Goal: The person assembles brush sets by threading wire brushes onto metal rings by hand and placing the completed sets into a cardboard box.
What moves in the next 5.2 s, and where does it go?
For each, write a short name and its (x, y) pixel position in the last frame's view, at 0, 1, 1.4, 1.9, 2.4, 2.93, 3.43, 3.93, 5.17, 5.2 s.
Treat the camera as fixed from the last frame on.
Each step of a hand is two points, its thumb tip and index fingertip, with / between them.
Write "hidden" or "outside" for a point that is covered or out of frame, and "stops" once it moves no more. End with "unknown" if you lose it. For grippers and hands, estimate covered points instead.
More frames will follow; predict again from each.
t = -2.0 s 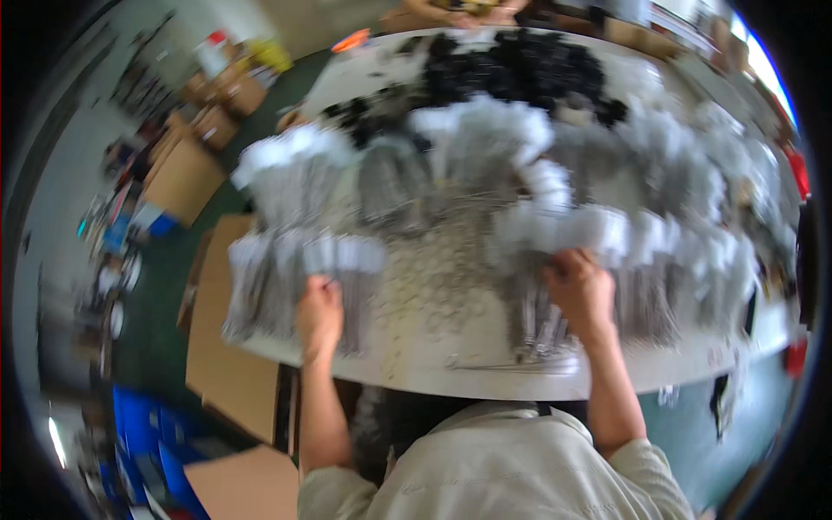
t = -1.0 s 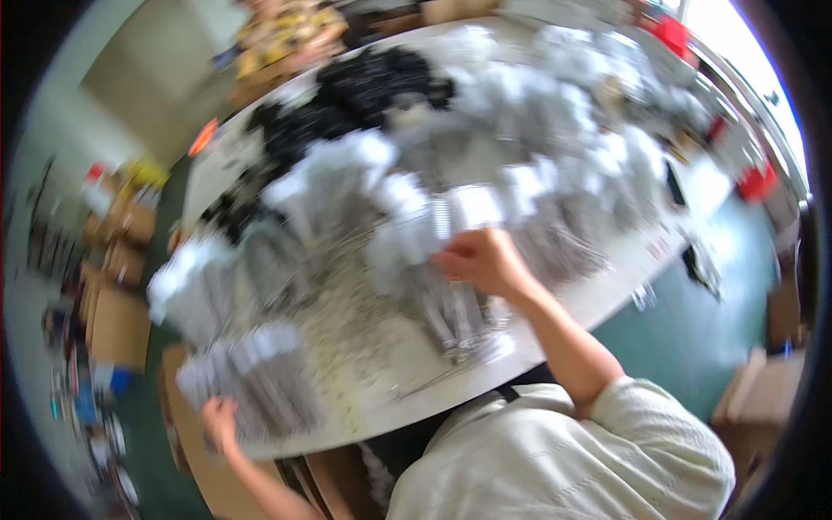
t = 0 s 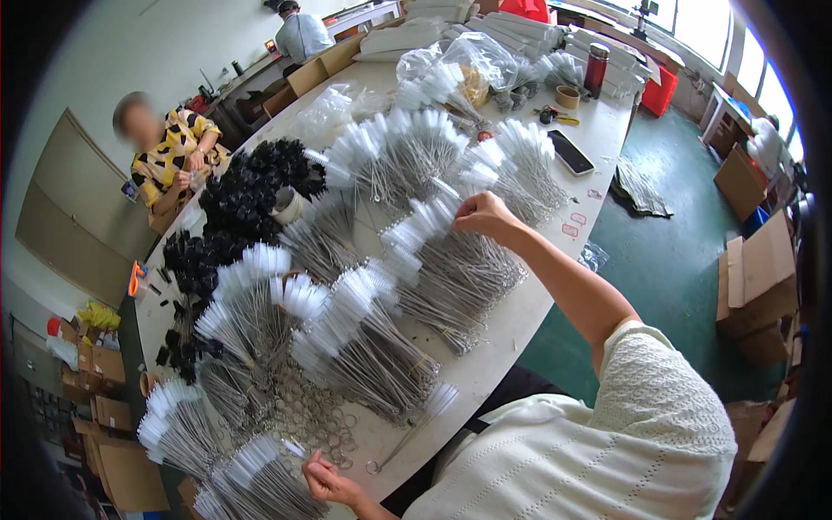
bunch of white wire brushes: (455, 199) (547, 145) (526, 134) (518, 128) (504, 90) (323, 209) (282, 352) (310, 366) (323, 349) (323, 351)
few thin white wire brushes: (304, 455) (262, 457) (242, 457) (266, 447) (272, 459) (263, 407) (287, 427) (309, 419) (317, 433) (314, 432)
left hand: (308, 464)/(320, 455) (258, 475)/(286, 483) (263, 471)/(291, 478) (286, 461)/(297, 457) (287, 469)/(298, 462) (289, 417)/(289, 395) (307, 416)/(311, 402) (328, 412)/(325, 400) (337, 413)/(340, 402) (338, 412)/(341, 402)
right hand: (457, 224)/(459, 221) (542, 153)/(550, 154) (518, 152)/(529, 147) (519, 144)/(523, 143) (506, 110)/(510, 107) (313, 250)/(314, 261) (284, 385)/(290, 382) (294, 388)/(305, 379) (302, 380)/(308, 369) (302, 382)/(307, 371)

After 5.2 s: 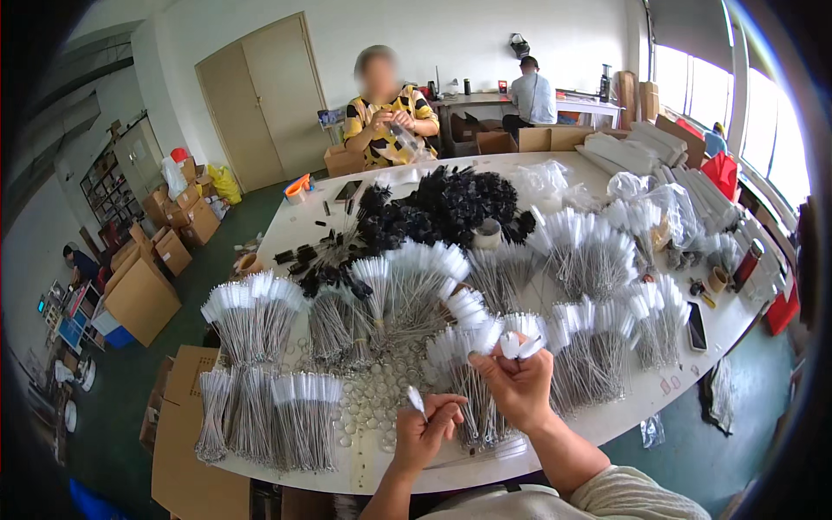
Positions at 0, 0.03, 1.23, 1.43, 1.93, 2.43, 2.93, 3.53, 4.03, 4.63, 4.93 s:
metal ring with a few white wire brushes: (478, 455) (478, 455) (478, 455) (478, 455) (478, 455) (478, 455) (478, 455) (419, 463) (439, 446) (442, 444) (444, 432)
bunch of white wire brushes: (508, 351) (509, 352) (501, 311) (478, 338) (520, 427) (505, 466) (643, 422) (474, 460) (445, 449) (448, 447) (446, 436)
few thin white wire brushes: (421, 409) (419, 408) (447, 313) (451, 324) hidden hidden hidden hidden hidden hidden hidden
left hand: (454, 405)/(460, 400) (454, 405)/(460, 400) (450, 357)/(456, 355) (467, 366)/(471, 361) (502, 435)/(511, 419) (500, 477)/(500, 458) (434, 472)/(424, 463) (401, 462)/(408, 452) (426, 452)/(425, 427) (432, 432)/(434, 420) (430, 420)/(433, 413)
right hand: (475, 362)/(484, 357) (475, 363)/(484, 358) (494, 320)/(478, 326) (478, 349)/(461, 340) (532, 388)/(524, 397) (515, 466)/(519, 468) (582, 444)/(580, 443) (438, 474)/(436, 471) (449, 437)/(443, 447) (454, 439)/(450, 438) (458, 427)/(455, 429)

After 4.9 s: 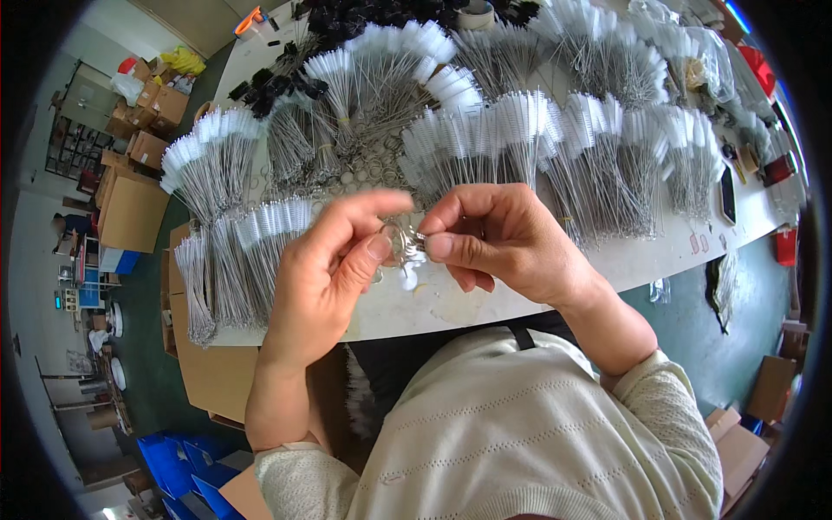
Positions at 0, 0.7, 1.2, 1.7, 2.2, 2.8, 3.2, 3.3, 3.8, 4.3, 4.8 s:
metal ring with a few white wire brushes: (408, 253) (319, 302) (300, 424) (349, 389) hidden hidden hidden hidden hidden hidden hidden
bunch of white wire brushes: (413, 260) (336, 303) (308, 416) (351, 388) hidden hidden hidden hidden hidden hidden hidden
few small white wire brushes: hidden hidden hidden hidden hidden hidden (206, 137) (206, 141) (164, 174) (181, 199) (199, 167)
left hand: (385, 235)/(392, 222) (271, 261)/(297, 249) (294, 387)/(299, 387) (377, 391)/(371, 387) (227, 191)/(231, 181) (233, 157)/(225, 157) (215, 145)/(213, 145) (213, 149)/(212, 148) (180, 166)/(177, 170) (191, 196)/(193, 202) (209, 179)/(207, 180)
right hand: (431, 245)/(429, 249) (348, 284)/(346, 263) (403, 287)/(396, 280) (409, 275)/(404, 269) (482, 214)/(485, 209) (540, 165)/(544, 165) (523, 167)/(527, 165) (505, 166)/(509, 159) (498, 177)/(497, 167) (501, 175)/(501, 167) (474, 182)/(473, 173)

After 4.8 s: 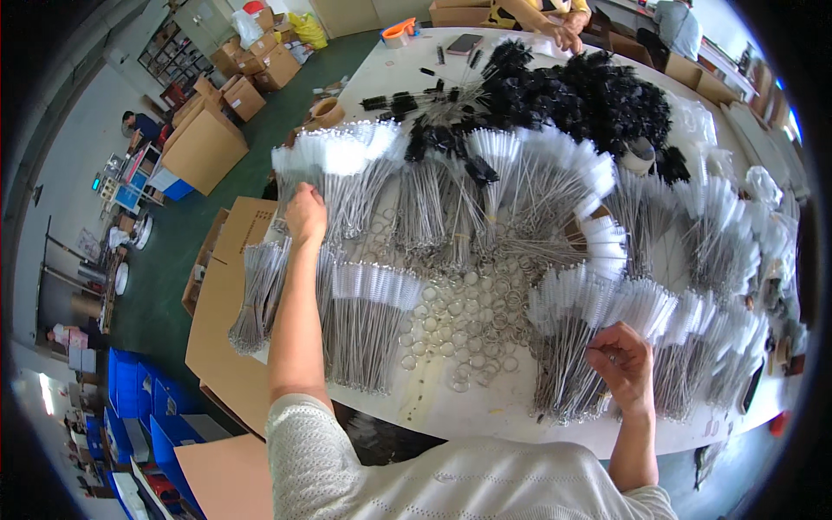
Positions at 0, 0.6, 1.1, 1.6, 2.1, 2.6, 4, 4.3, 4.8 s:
few small white wire brushes: (306, 172) (396, 123) (421, 152) (413, 166) (433, 232) (510, 321) (493, 297) (503, 294) (497, 281)
bunch of white bristle wire brushes: hidden hidden hidden (571, 164) (636, 180) (639, 174) (756, 244) (745, 238) (762, 195)
left hand: (312, 190)/(308, 189) (396, 154)/(385, 164) (423, 187)/(412, 188) (419, 213)/(409, 207) (449, 281)/(452, 258) (508, 333)/(514, 329) (497, 316)/(504, 315) (502, 314)/(509, 315) (495, 310)/(510, 318)
right hand: (590, 357)/(593, 349) (592, 340)/(592, 331) (523, 166)/(524, 173) (581, 179)/(585, 197) (635, 210)/(639, 207) (628, 204)/(635, 201) (751, 249)/(753, 256) (733, 249)/(741, 252) (756, 201)/(747, 210)

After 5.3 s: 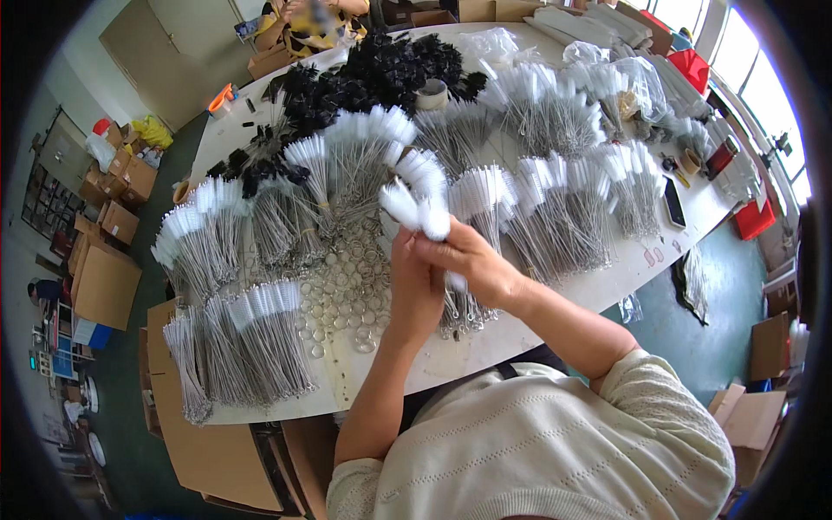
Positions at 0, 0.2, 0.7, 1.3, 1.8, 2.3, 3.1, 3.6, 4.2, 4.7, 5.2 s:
bunch of white bristle wire brushes: (429, 231) (344, 242) (344, 286) (496, 282) (459, 344) (576, 296) (458, 325) (445, 331) (483, 332) (488, 320) (505, 302)
metal ring: hidden hidden hidden hidden hidden (360, 291) (409, 322) (417, 312) (436, 339) (428, 347) (419, 348)
left hand: (436, 251)/(434, 230) (378, 241)/(389, 235) (374, 265)/(390, 250) (421, 299)/(349, 236) (450, 353)/(436, 340) (373, 297)/(363, 292) (392, 309)/(403, 318) (404, 304)/(414, 306) (430, 332)/(433, 317) (425, 333)/(430, 315) (419, 346)/(418, 320)
right hand: (418, 249)/(400, 229) (482, 234)/(460, 212) (432, 235)/(393, 231) (448, 276)/(436, 275) (447, 345)/(445, 358) (538, 328)/(538, 326) (446, 312)/(444, 320) (442, 342)/(436, 335) (453, 362)/(452, 353) (453, 371)/(450, 355) (440, 369)/(440, 356)

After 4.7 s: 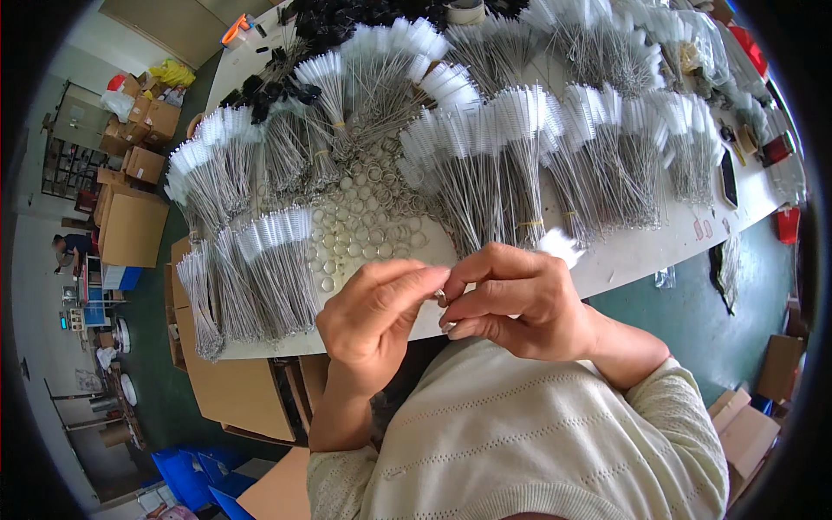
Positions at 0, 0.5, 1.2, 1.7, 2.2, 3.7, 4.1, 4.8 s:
bunch of white bristle wire brushes: (514, 273) (537, 253) (435, 299) (429, 307) (425, 308) (512, 291) stops
metal ring: (439, 295) (428, 297) (426, 297) (421, 309) (419, 308) (444, 311) stops
thin white wire brush: hidden hidden hidden hidden hidden (249, 265) (217, 234) (248, 261)
white wire brushes: hidden hidden hidden hidden hidden (482, 158) (495, 128) (610, 124)
left hand: (432, 284)/(438, 264) (423, 301)/(422, 270) (414, 307)/(414, 271) (410, 318)/(404, 282) (411, 314)/(410, 281) (252, 278)/(250, 288) (238, 263)/(237, 257) (258, 279)/(256, 280)
right hand: (461, 335)/(459, 317) (447, 329)/(447, 315) (435, 303)/(438, 294) (434, 310)/(427, 308) (436, 311)/(435, 308) (475, 178)/(485, 170) (489, 144)/(497, 142) (614, 131)/(619, 131)

